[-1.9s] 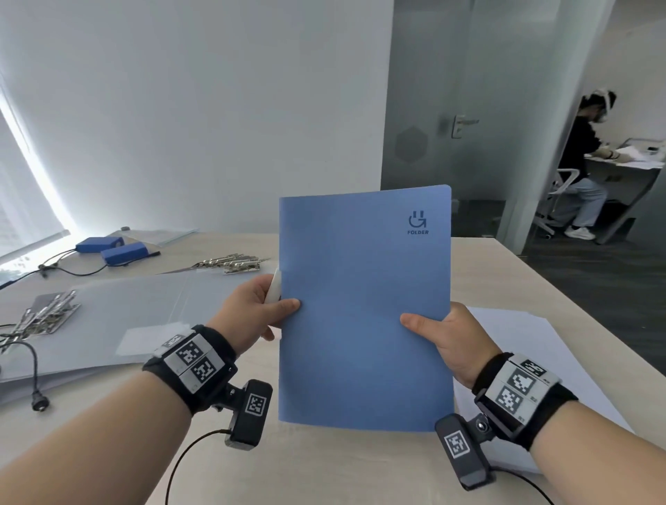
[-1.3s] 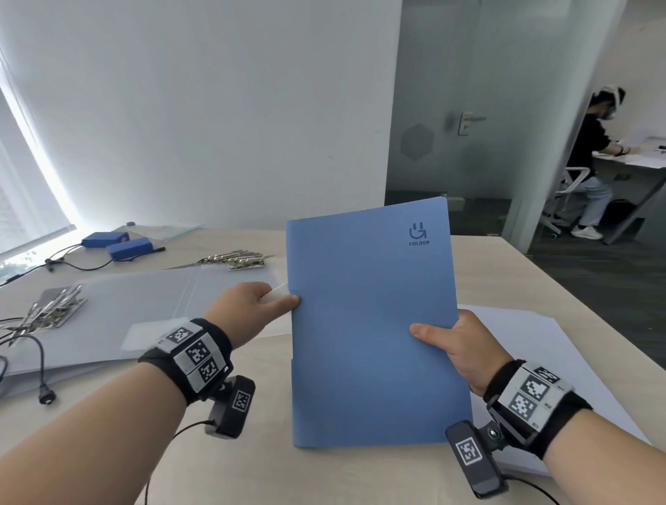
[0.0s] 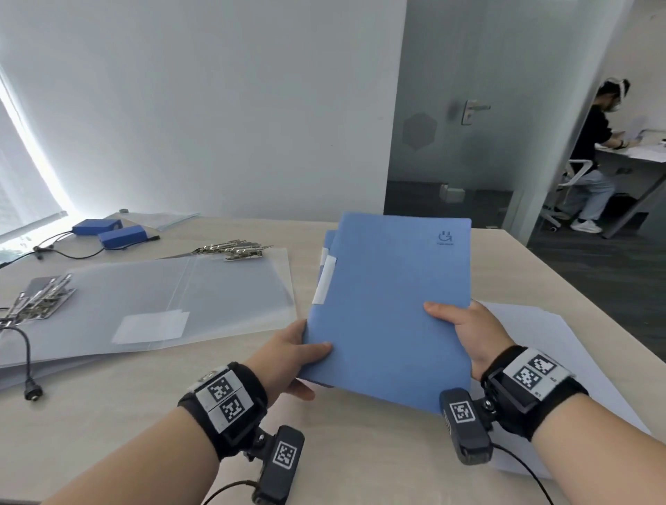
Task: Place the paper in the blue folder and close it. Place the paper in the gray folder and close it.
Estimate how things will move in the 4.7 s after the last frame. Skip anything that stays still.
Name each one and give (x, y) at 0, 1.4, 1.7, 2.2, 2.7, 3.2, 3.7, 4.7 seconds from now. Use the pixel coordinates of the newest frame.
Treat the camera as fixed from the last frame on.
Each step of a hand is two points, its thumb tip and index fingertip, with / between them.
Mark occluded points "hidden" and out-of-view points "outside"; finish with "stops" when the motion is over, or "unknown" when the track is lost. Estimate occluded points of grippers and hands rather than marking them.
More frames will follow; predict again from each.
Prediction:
blue folder: (393, 310) (367, 260) stops
stack of white paper: (552, 354) (552, 354) (552, 354) (552, 354) (499, 390) stops
left hand: (335, 349)/(333, 331) (330, 284)/(323, 279) (382, 301)/(389, 300) (478, 355)/(455, 338) (486, 367)/(466, 339) (478, 369)/(464, 338) (469, 351)/(469, 360) (473, 348)/(483, 363)
right hand: (425, 307)/(418, 297) (417, 282)/(409, 268) (464, 290)/(455, 285) (612, 367)/(603, 361) (624, 378)/(619, 368) (620, 394)/(604, 385) (623, 390)/(619, 374) (627, 399)/(624, 383)

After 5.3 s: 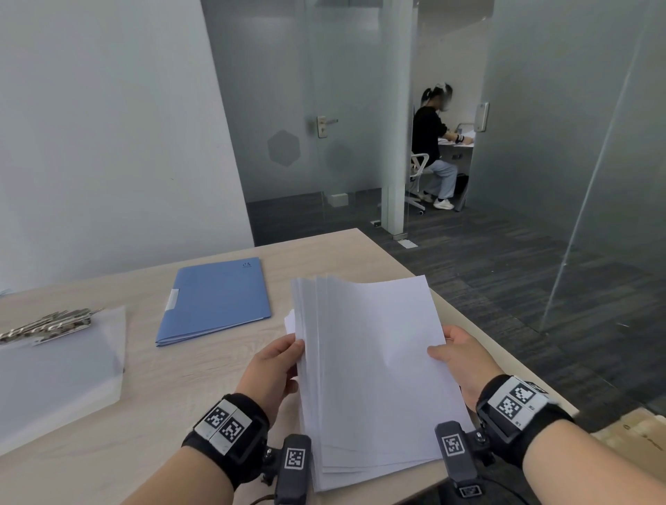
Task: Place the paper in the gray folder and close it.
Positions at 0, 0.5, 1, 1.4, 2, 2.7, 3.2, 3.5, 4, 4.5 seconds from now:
stack of white paper: (373, 373) (375, 368) (389, 332) (328, 307) (185, 335) (196, 332) (197, 338) (193, 338) (196, 341) (198, 341)
left hand: (302, 346)/(317, 348) (297, 342)/(291, 317) (308, 328)/(295, 318) (253, 321)/(265, 307) (79, 366)/(85, 353) (92, 395)/(108, 373) (92, 402)/(106, 373) (65, 351)/(77, 329) (69, 357)/(78, 333) (90, 387)/(111, 364)
right hand: (430, 354)/(425, 339) (426, 349)/(418, 338) (435, 321)/(426, 303) (359, 317)/(351, 300) (189, 354)/(186, 345) (179, 361)/(180, 350) (175, 361)/(188, 353) (230, 261)/(188, 286) (247, 269)/(198, 284) (166, 347)/(178, 333)

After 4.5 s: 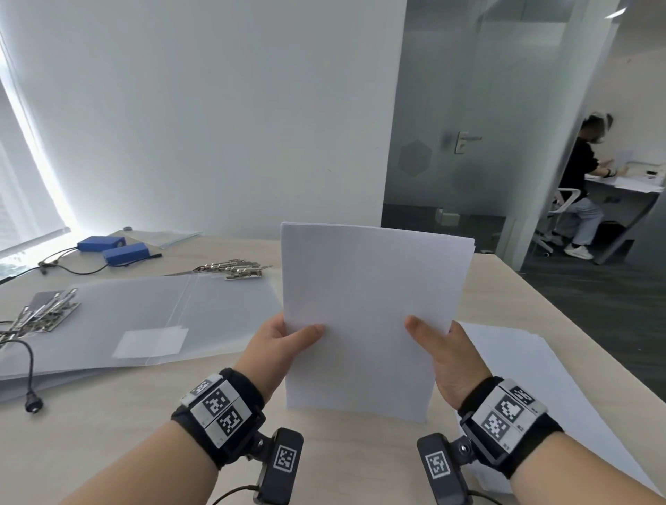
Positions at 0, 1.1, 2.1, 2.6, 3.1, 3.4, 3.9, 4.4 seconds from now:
stack of white paper: (369, 320) (382, 293) (469, 233) (419, 275) (297, 333) (262, 344) (262, 345) (256, 361)
translucent gray folder with metal clips: (158, 317) (166, 307) (302, 353) (311, 381) (270, 347) stops
left hand: (319, 329)/(324, 316) (252, 360)/(240, 323) (399, 342)/(379, 360) (339, 344)/(343, 352) (167, 354)/(174, 347) (177, 364)/(183, 357) stops
right hand: (410, 320)/(395, 310) (403, 317)/(398, 316) (484, 272)/(475, 270) (443, 302)/(437, 300) (321, 349)/(322, 352) (290, 358)/(289, 364) (289, 359)/(289, 365) (285, 350)/(285, 360)

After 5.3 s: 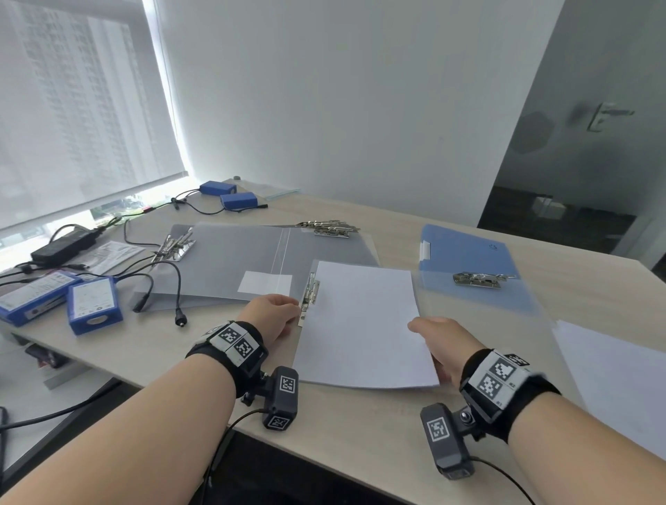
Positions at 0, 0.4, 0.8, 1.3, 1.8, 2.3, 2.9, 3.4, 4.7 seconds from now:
right hand: (403, 324)/(409, 339) (416, 319)/(412, 322) (431, 314)/(426, 317) (435, 315)/(430, 318) (435, 316)/(431, 318) (435, 316)/(431, 319) (435, 316)/(431, 319) (435, 317)/(431, 319) outside

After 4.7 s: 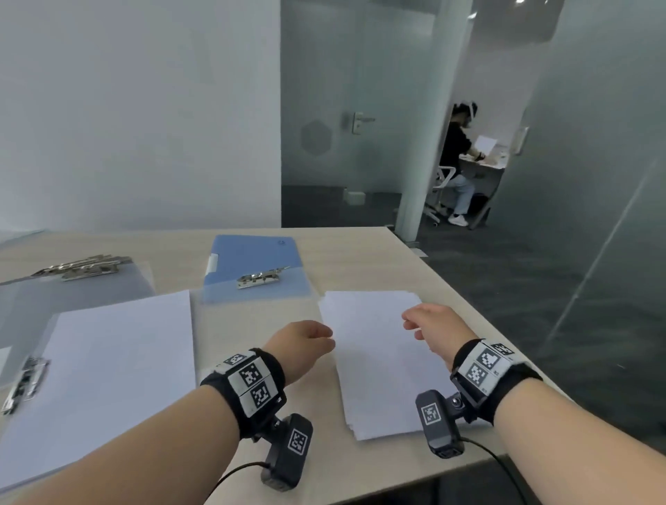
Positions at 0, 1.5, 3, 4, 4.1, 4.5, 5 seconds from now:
stack of white paper: (383, 362) (399, 350) (422, 275) (425, 277) (423, 277) (421, 281) (354, 286)
left hand: (330, 339)/(333, 331) (348, 345)/(329, 333) (375, 278)/(368, 255) (392, 225)/(377, 219) (389, 265)/(383, 256) (390, 292)/(384, 281) (327, 290)/(323, 290)
right hand: (407, 316)/(403, 325) (446, 329)/(439, 327) (461, 277)/(454, 268) (467, 274)/(453, 267) (463, 278)/(451, 270) (447, 289)/(444, 279) (396, 269)/(388, 267)

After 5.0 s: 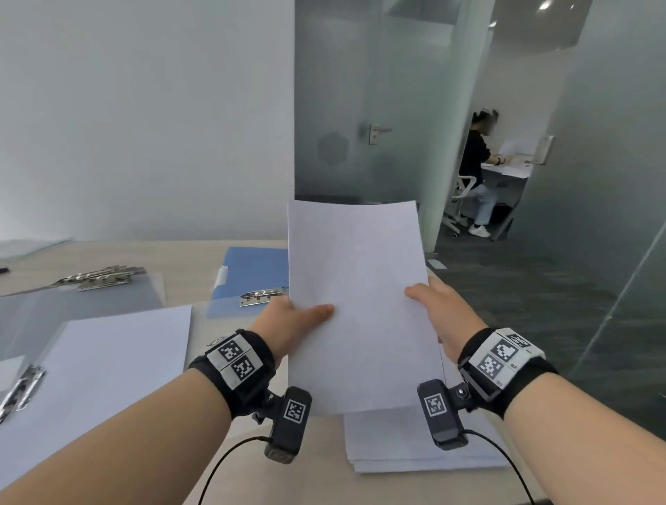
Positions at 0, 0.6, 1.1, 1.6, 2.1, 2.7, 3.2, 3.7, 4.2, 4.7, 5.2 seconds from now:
stack of white paper: (360, 307) (286, 371) (265, 386) (259, 383) (256, 381) (250, 377) (252, 371) (249, 376) stops
left hand: (331, 310)/(329, 309) (232, 392)/(218, 392) (210, 386)/(198, 364) (206, 377)/(201, 346) (208, 370)/(200, 337) (205, 366)/(198, 333) (205, 359)/(197, 334) (215, 404)/(212, 350) (206, 471)/(236, 381) (224, 389)/(215, 363) (195, 359)/(196, 359)
right hand: (405, 290)/(397, 287) (335, 354)/(331, 346) (330, 369)/(329, 367) (318, 370)/(315, 369) (316, 368)/(318, 366) (308, 361)/(300, 350) (307, 353)/(301, 349) (295, 332)/(306, 320) (293, 339)/(306, 325) (299, 348)/(300, 346) (306, 347)/(302, 348)

